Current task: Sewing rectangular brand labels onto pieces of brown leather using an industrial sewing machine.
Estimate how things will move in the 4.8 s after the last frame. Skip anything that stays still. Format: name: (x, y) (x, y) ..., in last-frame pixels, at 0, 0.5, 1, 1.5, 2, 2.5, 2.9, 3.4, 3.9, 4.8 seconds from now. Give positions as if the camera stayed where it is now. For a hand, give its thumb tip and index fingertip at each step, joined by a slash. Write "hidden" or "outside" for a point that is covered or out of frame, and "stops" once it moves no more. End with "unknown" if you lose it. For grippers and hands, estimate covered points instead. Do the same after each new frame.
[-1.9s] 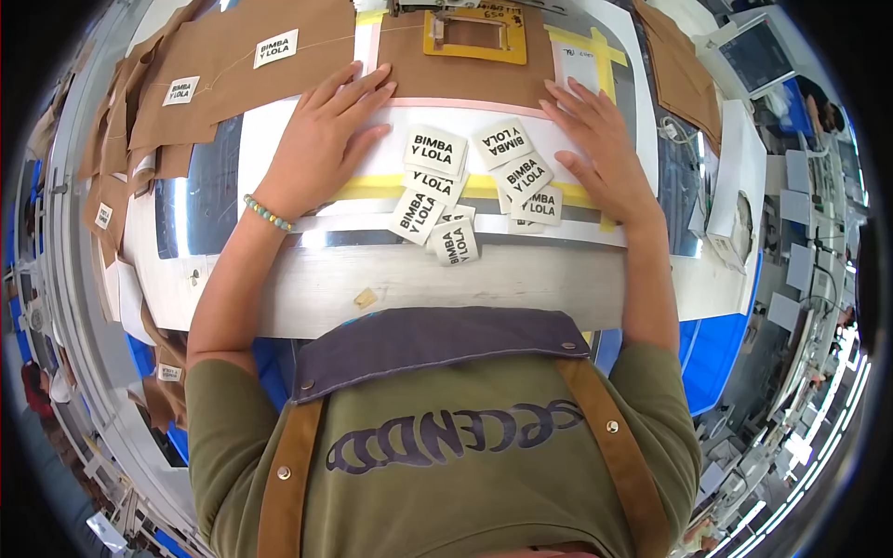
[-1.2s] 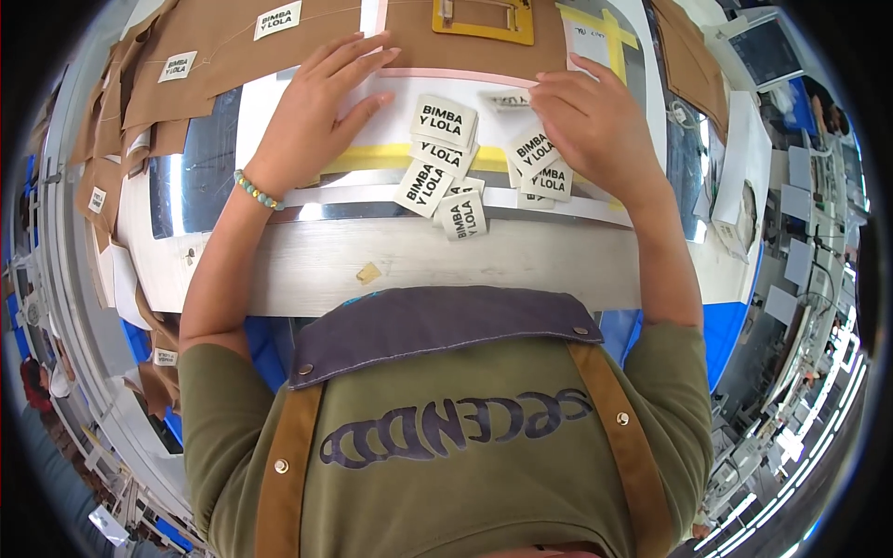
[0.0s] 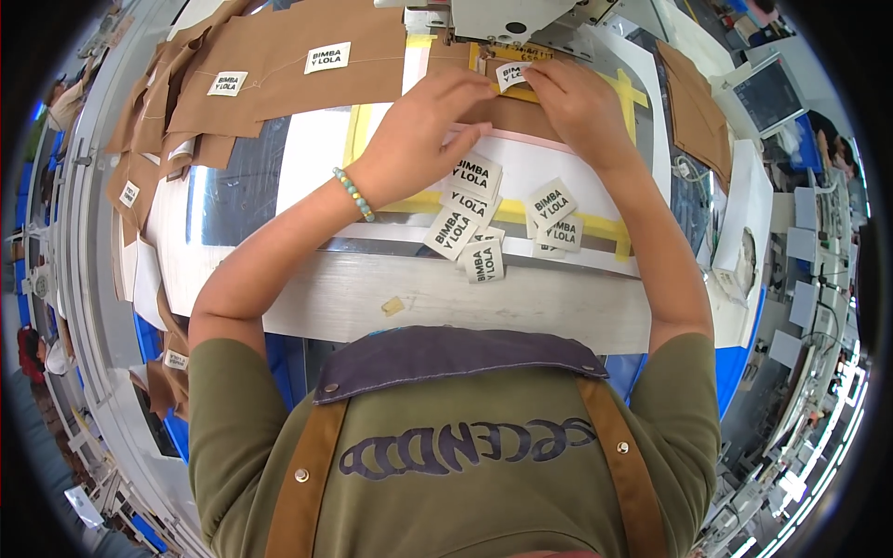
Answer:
white BIMBA Y LOLA label: (513, 75) (509, 74) (503, 72) (507, 72) (507, 60) (522, 55) (527, 56) (490, 65) (491, 64) (493, 49)
left hand: (479, 125)/(483, 84) (489, 126)/(500, 77) (469, 119)/(486, 88) (522, 212)/(552, 185) (450, 115)/(465, 93) (446, 104)/(466, 65) (462, 102)/(478, 63) (457, 98)/(474, 74) (458, 101)/(475, 78) (434, 80)/(440, 45)
right hand: (542, 92)/(531, 73) (531, 111)/(529, 87) (507, 108)/(507, 85) (508, 110)/(503, 81) (506, 95)/(501, 70) (516, 109)/(514, 68) (631, 99)/(632, 84) (642, 97)/(635, 88) (642, 97)/(633, 89) (634, 102)/(627, 92)

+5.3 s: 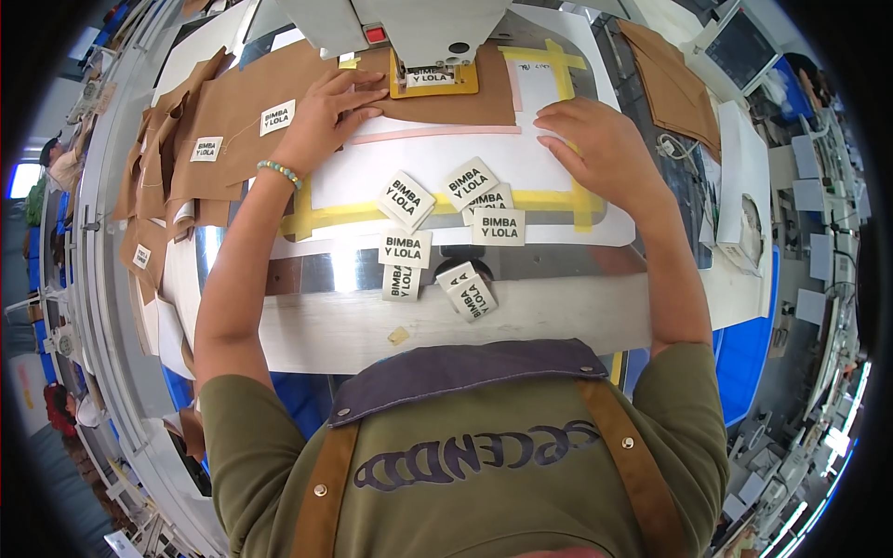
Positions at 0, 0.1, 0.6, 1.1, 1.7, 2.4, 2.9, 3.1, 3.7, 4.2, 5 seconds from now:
white BIMBA Y LOLA label: (431, 75) (431, 75) (432, 107) (322, 102) stops
brown leather piece: (438, 102) (453, 106) (441, 114) (321, 101) (331, 101) stops
brown leather piece: (670, 81) (670, 81) (670, 81) (657, 76) (653, 65) (559, 160) (560, 146) (567, 126) (556, 117) (571, 112) (491, 117)
brown leather piece: hidden hidden hidden hidden (704, 120) (629, 243) (640, 222) (695, 129) (676, 111) stops
left hand: (372, 113)/(384, 91) (386, 115)/(400, 96) (362, 147)/(384, 125) (253, 160)/(270, 129) (484, 184)/(495, 103) (490, 130)/(499, 128) (484, 118)/(493, 116) (476, 122)/(482, 125) (502, 119)/(516, 110) (521, 127)/(535, 115) (440, 128)/(439, 108)
right hand: (545, 144)/(543, 129) (544, 147)/(544, 127) (550, 140)/(553, 139) (682, 78)/(685, 79) (761, 30)/(757, 23) (654, 83)/(658, 76) (636, 193)/(653, 191) (744, 132)/(743, 142) (609, 182)/(612, 135) (641, 167)/(625, 131) (575, 138)/(548, 104)

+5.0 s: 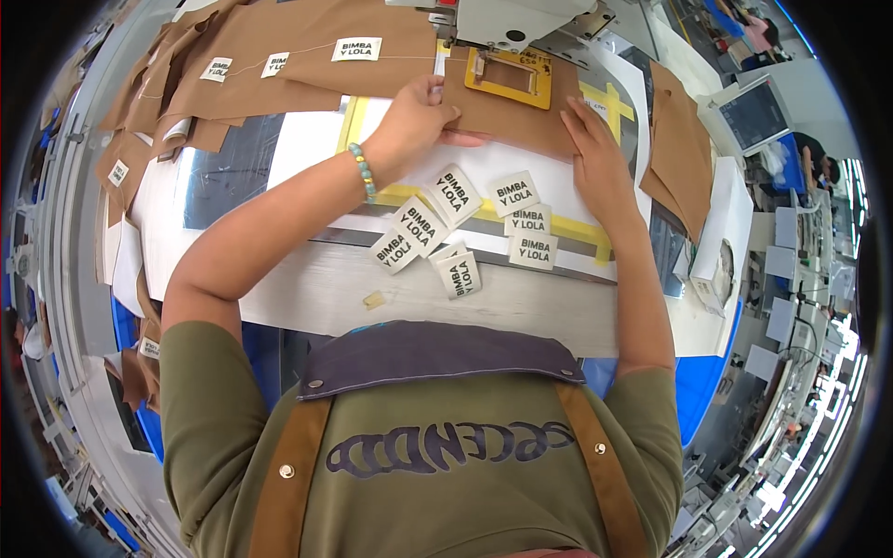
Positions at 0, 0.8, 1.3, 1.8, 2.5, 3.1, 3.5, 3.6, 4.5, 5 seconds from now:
white BIMBA Y LOLA label: (357, 50) (332, 38) stops
brown leather piece: (363, 52) (338, 45) stops
brown leather piece: (511, 109) (491, 98) (493, 104) (490, 105) (524, 132) (494, 112) stops
stack of white labels: (458, 272) (458, 272) (458, 272) (458, 272) (458, 272) (439, 293) (425, 302) (419, 304) hidden hidden
pile of white labels: (423, 222) (423, 222) (423, 222) (423, 222) (423, 222) (425, 225) (438, 206) (440, 206) (454, 197) (465, 208)
left hand: (462, 105)/(462, 88) (328, 72)/(332, 34) (407, 157)/(426, 108) (406, 158)/(428, 109) (403, 158)/(418, 114) (419, 279)/(455, 208) (417, 239)/(466, 196) (424, 232)/(472, 189) (460, 241)/(488, 156) (468, 237)/(511, 171)
right hand: (582, 149)/(566, 111) (517, 172)/(548, 118) (562, 174)/(570, 132) (551, 191)/(560, 142) (560, 190)/(563, 144) (458, 273)/(450, 262) (443, 289)/(414, 283) (438, 300)/(412, 293) (530, 260)/(546, 220) (542, 219)/(562, 193)

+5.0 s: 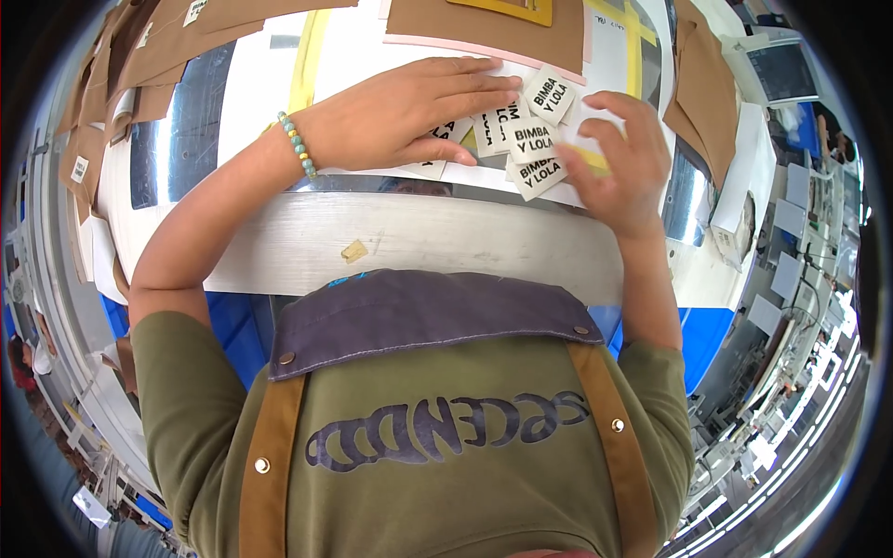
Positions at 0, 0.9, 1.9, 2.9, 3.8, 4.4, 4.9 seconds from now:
white BIMBA Y LOLA label: (548, 96) (559, 52) outside outside outside outside outside
pile of white labels: (458, 137) (451, 109) stops
left hand: (463, 171)/(514, 92) (407, 81)/(451, 38) (467, 48)/(487, 3) (459, 27)/outside (560, 247)/(628, 215) (559, 396)/(617, 423) (379, 23)/(412, 2)
right hand: (554, 149)/(579, 119) (585, 69)/(571, 52) (531, 24)/(520, 5) (525, 26)/(529, 2) (500, 24)/(490, 1) (497, 8)/outside (535, 37)/(523, 2)

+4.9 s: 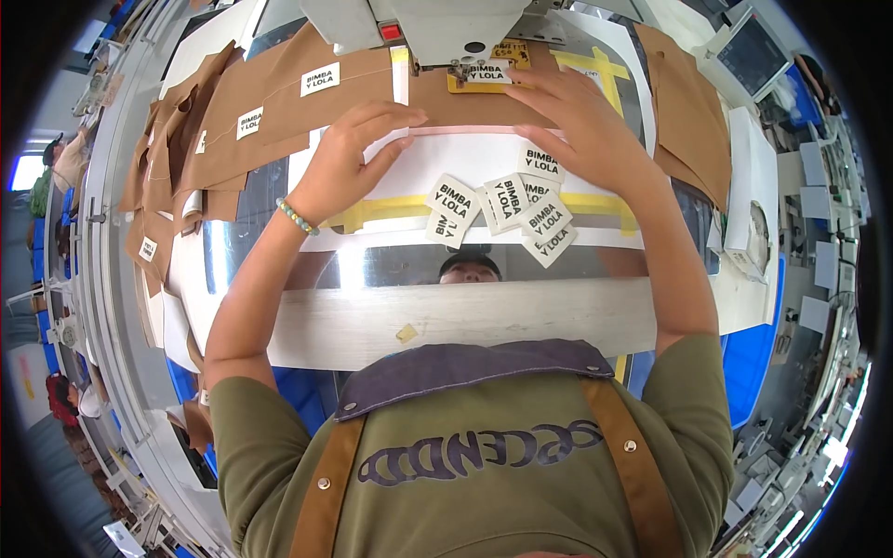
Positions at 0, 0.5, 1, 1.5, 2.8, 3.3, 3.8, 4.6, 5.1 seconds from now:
white BIMBA Y LOLA label: (486, 73) (479, 76) (457, 89) (458, 90) (448, 73) (448, 73) (488, 85) (322, 113) (328, 114)
brown leather piece: (479, 100) (479, 100) (479, 100) (479, 100) (479, 100) (480, 128) (491, 124) (328, 108) (333, 122)
brown leather piece: (684, 105) (684, 105) (684, 105) (684, 105) (684, 105) (684, 105) (686, 112) (681, 122) (578, 107)
left hand: (402, 143)/(422, 121) (430, 117)/(445, 85) (440, 121)/(455, 94) (444, 121)/(458, 98) (385, 119)/(393, 76) (434, 112)/(431, 99) (432, 114)/(425, 91) (284, 145)/(276, 143) (437, 192)/(455, 148)
right hand: (525, 129)/(510, 98) (618, 135)/(610, 122) (616, 136)/(608, 127) (619, 134)/(611, 125) (546, 134)/(543, 120) (573, 156)/(570, 141) (673, 152)/(674, 137) (709, 89)/(704, 77) (555, 162)/(544, 153)

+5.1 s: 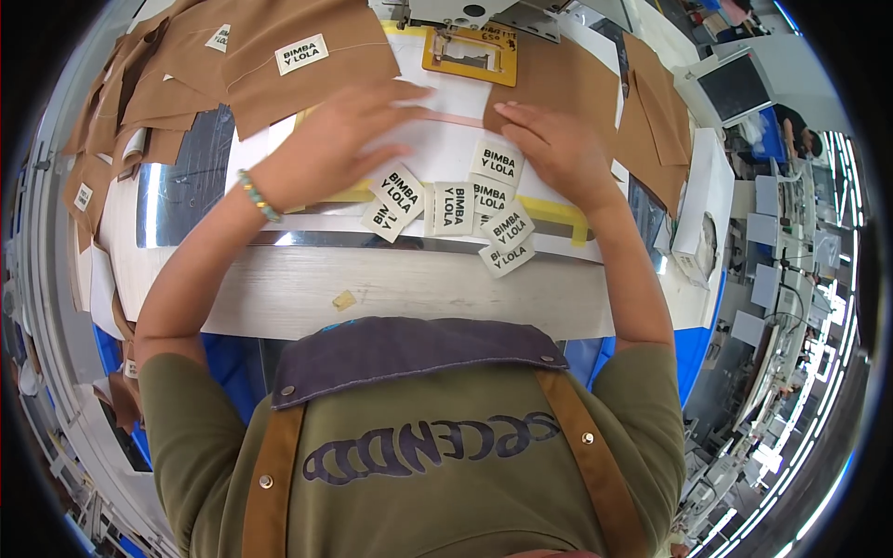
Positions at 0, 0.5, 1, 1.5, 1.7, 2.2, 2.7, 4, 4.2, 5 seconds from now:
white BIMBA Y LOLA label: (498, 162) (498, 162) (498, 162) (498, 162) (498, 162) (498, 162) (498, 162) (468, 65) (462, 57) (460, 57)
brown leather piece: (555, 91) (507, 86) (453, 85) (447, 82) (449, 84) (462, 86) stops
left hand: (395, 151)/(422, 108) (441, 159)/(457, 98) (383, 146)/(393, 87) (305, 128)/(323, 79) (307, 123)/(313, 83) (368, 142)/(391, 92) (367, 146)/(387, 99) (412, 139)/(444, 91) (427, 124)/(450, 73) (465, 213)/(513, 159)
right hand: (518, 140)/(509, 129) (495, 133)/(478, 118) (527, 161)/(521, 123) (522, 162)/(522, 117) (522, 161)/(524, 117) (541, 155)/(550, 111) (522, 172)/(525, 125) (497, 85)/(490, 75) (490, 80)/(482, 69) (473, 93)/(466, 68)

